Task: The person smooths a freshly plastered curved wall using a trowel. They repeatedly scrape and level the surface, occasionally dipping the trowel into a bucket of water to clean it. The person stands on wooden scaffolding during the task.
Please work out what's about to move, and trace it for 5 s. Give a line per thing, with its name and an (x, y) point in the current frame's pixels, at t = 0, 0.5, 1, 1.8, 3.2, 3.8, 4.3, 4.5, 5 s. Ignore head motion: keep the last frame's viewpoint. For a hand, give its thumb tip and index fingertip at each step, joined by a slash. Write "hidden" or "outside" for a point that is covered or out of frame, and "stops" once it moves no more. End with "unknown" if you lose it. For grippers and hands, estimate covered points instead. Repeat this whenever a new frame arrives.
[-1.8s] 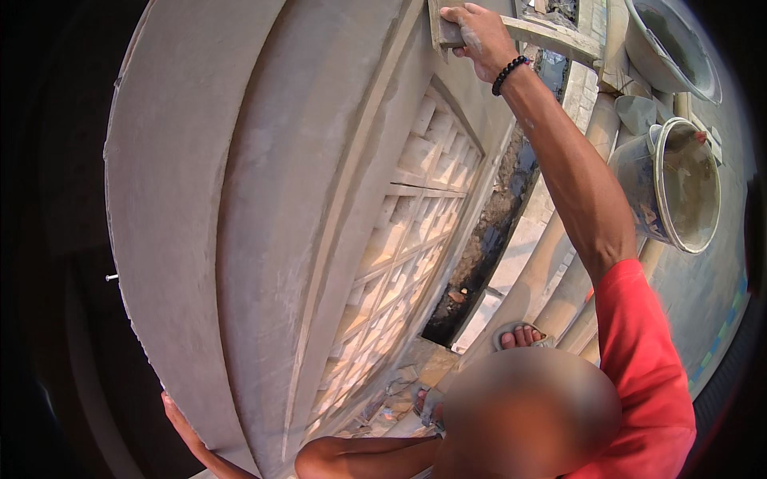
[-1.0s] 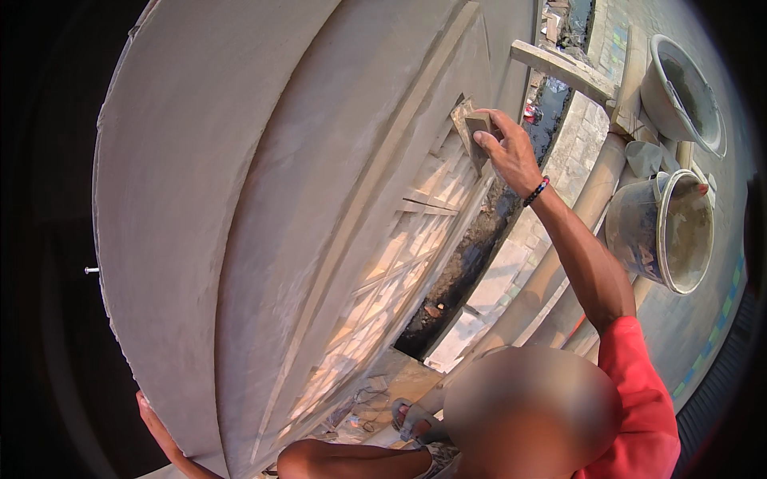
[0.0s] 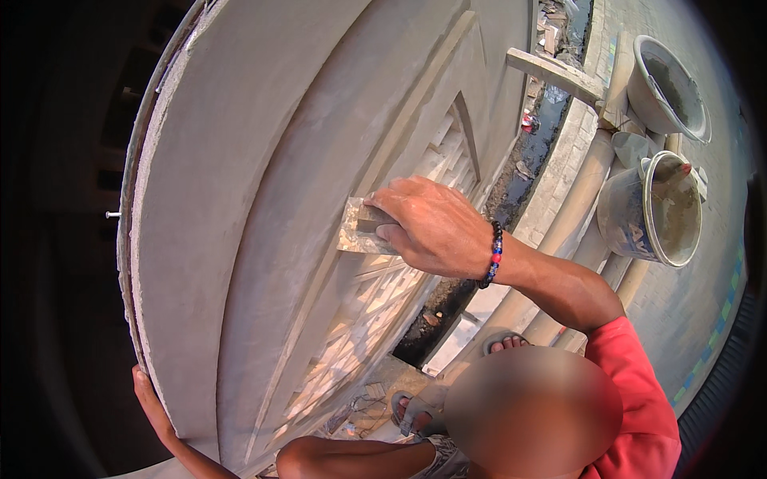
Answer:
small rectangular plastering trowel: (366, 225) (461, 57) (464, 51) (502, 61) (383, 246) (378, 269) (366, 288) (341, 305) (356, 310)
right hand: (391, 229)/(386, 205) (463, 58)/(470, 42) (471, 54)/(476, 39) (510, 57)/(513, 39) (396, 243)/(394, 217) (388, 280)/(384, 251) (371, 303)/(372, 275) (350, 316)/(345, 293) (384, 304)/(354, 296)

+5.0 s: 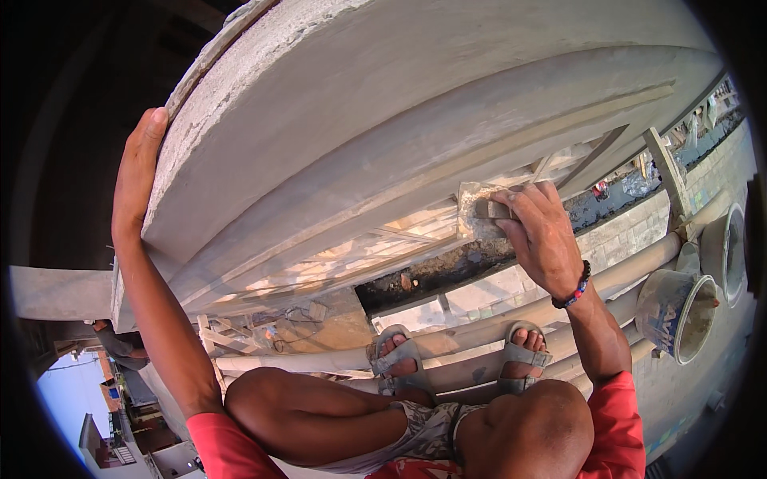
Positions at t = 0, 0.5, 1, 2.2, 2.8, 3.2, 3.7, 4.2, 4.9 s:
small rectangular plastering trowel: (484, 210) (504, 167) (640, 117) (455, 213) (480, 174) (528, 164) (543, 198) (499, 165) (603, 149)
left hand: (158, 106)/(171, 132) (154, 110)/(160, 132) (153, 113)/(159, 129) (148, 117)/(158, 133) (152, 112)/(164, 128) (144, 121)/(155, 132) (144, 117)/(155, 130) (136, 119)/(149, 127) (148, 117)/(163, 127)
right hand: (513, 222)/(499, 195) (525, 162)/(505, 139) (651, 124)/(644, 102) (459, 227)/(471, 199) (474, 193)/(495, 164) (521, 177)/(539, 156) (552, 219)/(552, 187) (533, 157)/(508, 140) (605, 160)/(615, 137)

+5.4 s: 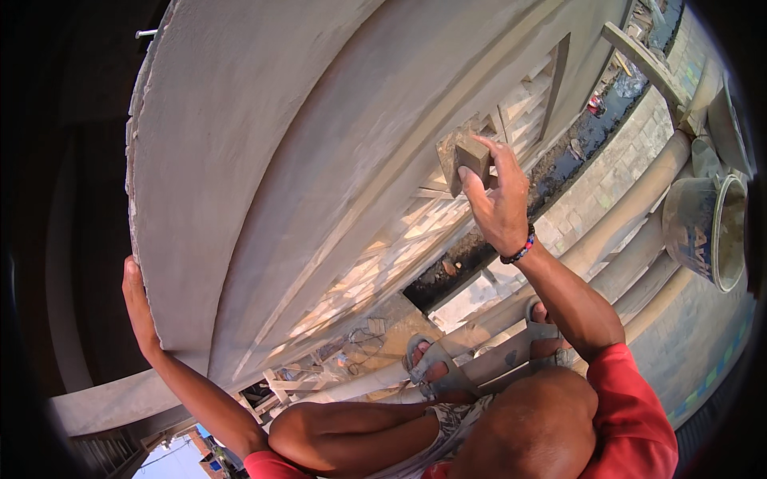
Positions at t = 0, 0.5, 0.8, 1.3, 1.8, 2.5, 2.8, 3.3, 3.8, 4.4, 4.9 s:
small rectangular plastering trowel: (465, 158) (453, 163) (437, 223) (387, 219) (552, 36) (427, 205) (427, 160) (498, 183) (533, 41) (515, 75) (541, 39)
left hand: (130, 262)/(145, 262) (130, 262)/(145, 261) (131, 257)/(140, 254) (135, 254)/(132, 252) (133, 257)/(136, 252) (129, 274)/(134, 261) (133, 282)/(124, 264) (146, 275)/(148, 257) unknown
right hand: (464, 176)/(469, 142) (447, 188)/(456, 152) (448, 231)/(445, 203) (427, 194)/(385, 186) (570, 34)/(537, 11) (443, 214)/(440, 180) (431, 185)/(436, 149) (500, 192)/(509, 169) (539, 57)/(547, 41) (521, 80)/(524, 66) (551, 44)/(551, 37)

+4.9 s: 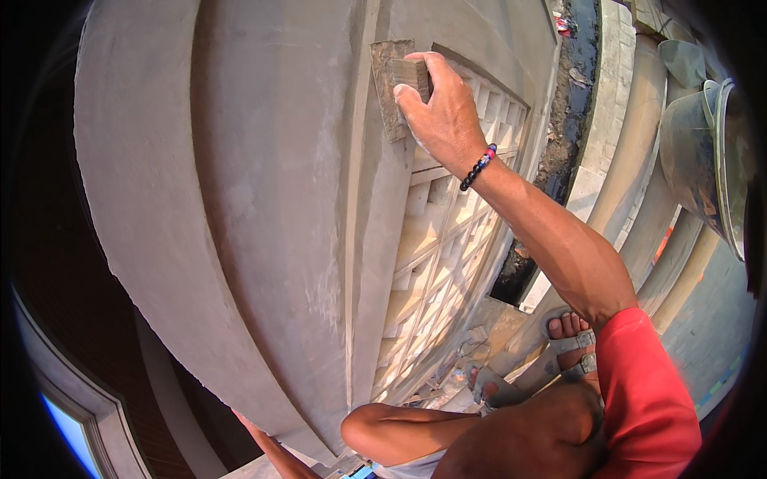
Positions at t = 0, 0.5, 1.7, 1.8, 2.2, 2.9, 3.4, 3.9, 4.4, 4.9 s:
small rectangular plastering trowel: (399, 86) (401, 57) (735, 159) hidden hidden outside outside (370, 260) outside (435, 73)
right hand: (408, 89)/(412, 66) (414, 62)/(421, 42) unknown

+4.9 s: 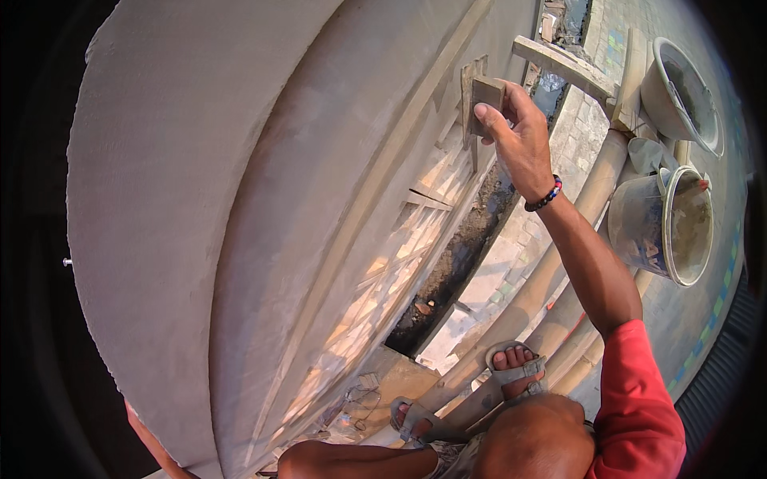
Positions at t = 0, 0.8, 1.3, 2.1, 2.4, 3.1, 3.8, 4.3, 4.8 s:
small rectangular plastering trowel: (479, 104) (421, 212) (415, 228) (358, 298) (338, 292) (386, 312) outside (495, 6) (539, 12)
right hand: (476, 109)/(480, 90) (428, 211)/(429, 184) (422, 229)/(424, 198) (367, 307)/(368, 282) (343, 317)/(349, 290) (391, 317)/(390, 293) outside (510, 5)/outside (553, 8)/outside

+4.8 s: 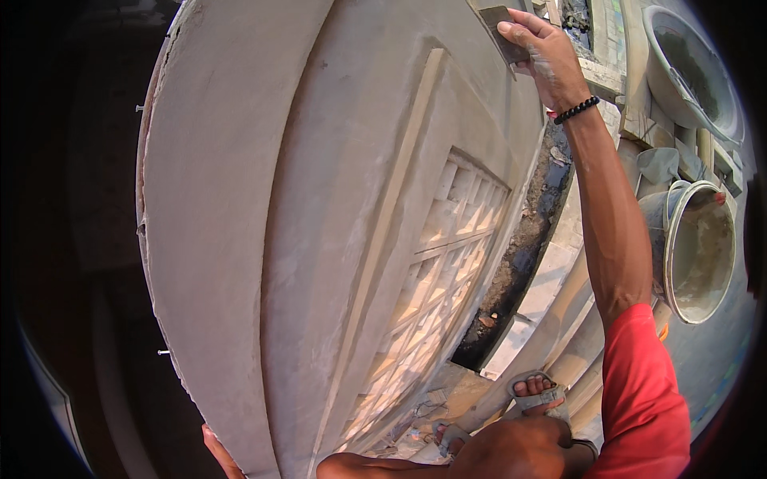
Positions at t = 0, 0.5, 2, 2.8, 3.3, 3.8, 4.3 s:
small rectangular plastering trowel: (503, 36) (460, 46) (478, 92) (419, 257) (455, 364) (489, 380) (492, 366)
left hand: (207, 426)/(218, 421) (210, 425)/(220, 419) (207, 421)/(217, 416) (205, 422)/(218, 421) (210, 408)/(222, 406) (213, 403)/(220, 395) (212, 405)/(221, 405)
right hand: (515, 27)/(504, 13) (467, 30)/(462, 16) (481, 99)/(484, 83) (417, 261)/(426, 244) (451, 358)/(444, 354) (497, 377)/(484, 371) (494, 360)/(483, 357)

